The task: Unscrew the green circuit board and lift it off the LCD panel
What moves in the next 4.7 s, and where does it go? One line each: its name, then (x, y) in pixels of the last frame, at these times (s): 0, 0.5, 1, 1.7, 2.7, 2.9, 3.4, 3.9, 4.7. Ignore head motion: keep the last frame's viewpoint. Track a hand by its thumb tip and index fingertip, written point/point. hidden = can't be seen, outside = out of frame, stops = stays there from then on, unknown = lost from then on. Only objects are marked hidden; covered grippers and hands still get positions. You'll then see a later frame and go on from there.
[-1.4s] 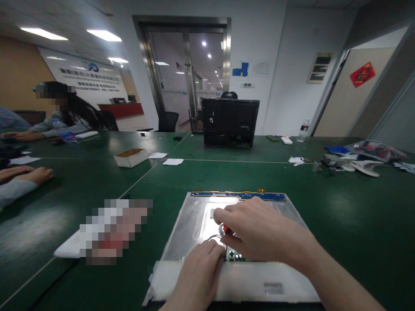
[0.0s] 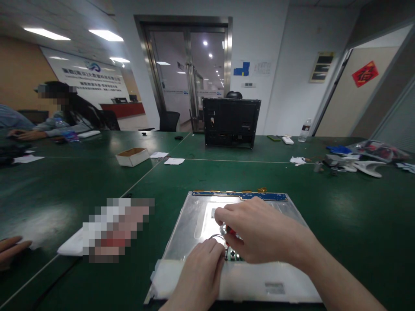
right hand: (230, 236)/(225, 232) (230, 236)/(225, 230) (233, 237)/(224, 231) (226, 232)/(228, 229) (231, 231)/(228, 228) (222, 237)/(229, 230) (225, 233)/(227, 230) (228, 231)/(225, 226) (224, 231)/(231, 227)

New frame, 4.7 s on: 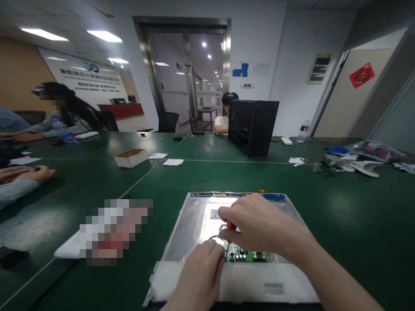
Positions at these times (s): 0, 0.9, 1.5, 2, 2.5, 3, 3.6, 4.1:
right hand: (223, 232)/(231, 228) (229, 236)/(223, 230) (226, 232)/(223, 227) (226, 235)/(223, 231) (230, 238)/(225, 234) stops

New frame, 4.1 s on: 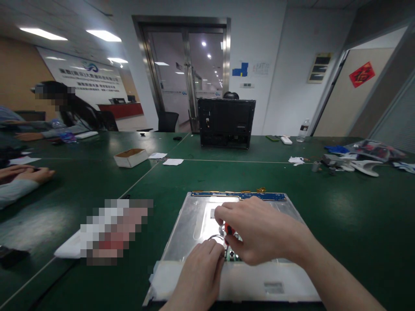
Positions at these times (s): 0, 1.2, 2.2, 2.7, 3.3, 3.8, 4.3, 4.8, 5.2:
right hand: (231, 239)/(224, 232) (229, 240)/(224, 235) (224, 242)/(228, 236) (222, 242)/(227, 237) (221, 238)/(226, 232) (231, 242)/(225, 238) (218, 232)/(227, 227) (224, 244)/(223, 231) (221, 233)/(223, 226)

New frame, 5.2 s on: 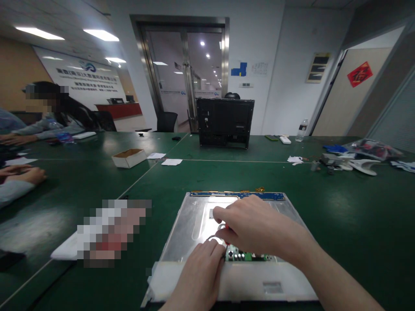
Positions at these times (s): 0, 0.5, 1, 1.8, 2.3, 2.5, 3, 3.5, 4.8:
right hand: (219, 233)/(221, 226) (206, 241)/(220, 223) (227, 239)/(214, 225) (226, 241)/(213, 229) (215, 233)/(220, 226) (226, 235)/(215, 225) (224, 230)/(220, 222) (217, 231)/(224, 223) (224, 234)/(216, 220)

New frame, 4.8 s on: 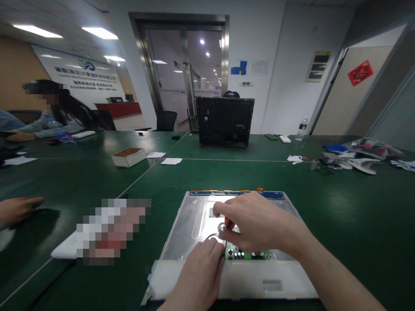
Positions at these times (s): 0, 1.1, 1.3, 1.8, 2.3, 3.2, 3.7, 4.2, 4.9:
right hand: (224, 233)/(216, 219) (221, 243)/(218, 225) (219, 234)/(225, 226) (217, 232)/(230, 226) (218, 238)/(225, 224) (224, 234)/(218, 218) (228, 230)/(220, 217) (228, 230)/(219, 218) (221, 232)/(222, 217)

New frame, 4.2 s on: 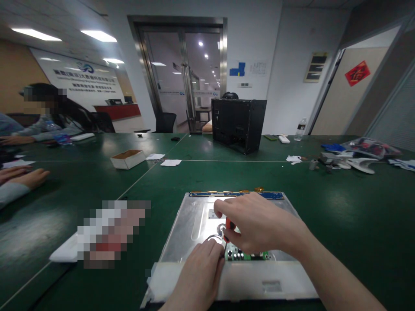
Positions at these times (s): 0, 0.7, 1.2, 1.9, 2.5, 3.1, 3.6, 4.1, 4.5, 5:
right hand: (228, 231)/(218, 219) (220, 233)/(221, 218) (223, 235)/(218, 218) (218, 229)/(222, 215) (220, 229)/(225, 218) (213, 232)/(221, 216) (221, 235)/(214, 220) (225, 229)/(216, 218) (222, 226)/(222, 217) (217, 232)/(221, 218)

